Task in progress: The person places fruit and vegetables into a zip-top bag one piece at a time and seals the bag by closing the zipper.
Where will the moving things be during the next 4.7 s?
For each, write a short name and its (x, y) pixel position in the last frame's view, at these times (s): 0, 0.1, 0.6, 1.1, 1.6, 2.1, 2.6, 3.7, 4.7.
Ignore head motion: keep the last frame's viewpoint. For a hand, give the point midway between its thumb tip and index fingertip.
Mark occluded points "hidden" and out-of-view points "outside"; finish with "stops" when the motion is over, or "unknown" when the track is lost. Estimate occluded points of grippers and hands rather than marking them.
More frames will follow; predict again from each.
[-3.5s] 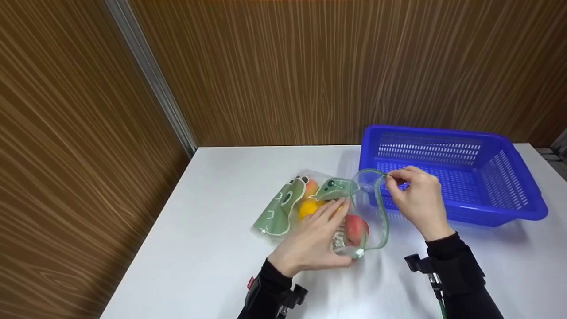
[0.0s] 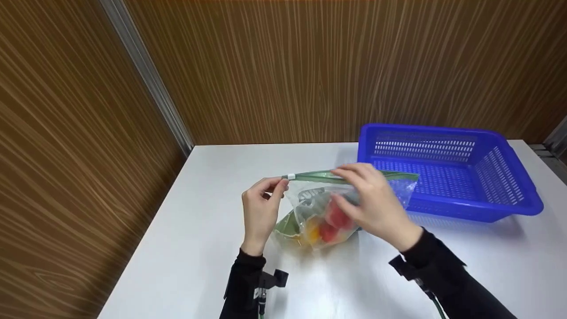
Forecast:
small white zipper slider: (291, 177) (292, 177) (292, 176) (292, 177) (296, 178) (301, 177) (308, 176) (333, 175) (364, 178)
right hand: (336, 181) (323, 180) (299, 175) (299, 176) (303, 177) (308, 176) (314, 176) (339, 174) (371, 179)

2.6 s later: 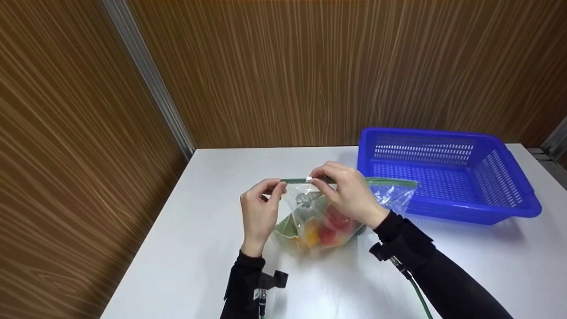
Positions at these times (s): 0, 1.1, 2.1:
small white zipper slider: (309, 179) (334, 178) (364, 181)
right hand: (315, 178) (340, 177) (372, 182)

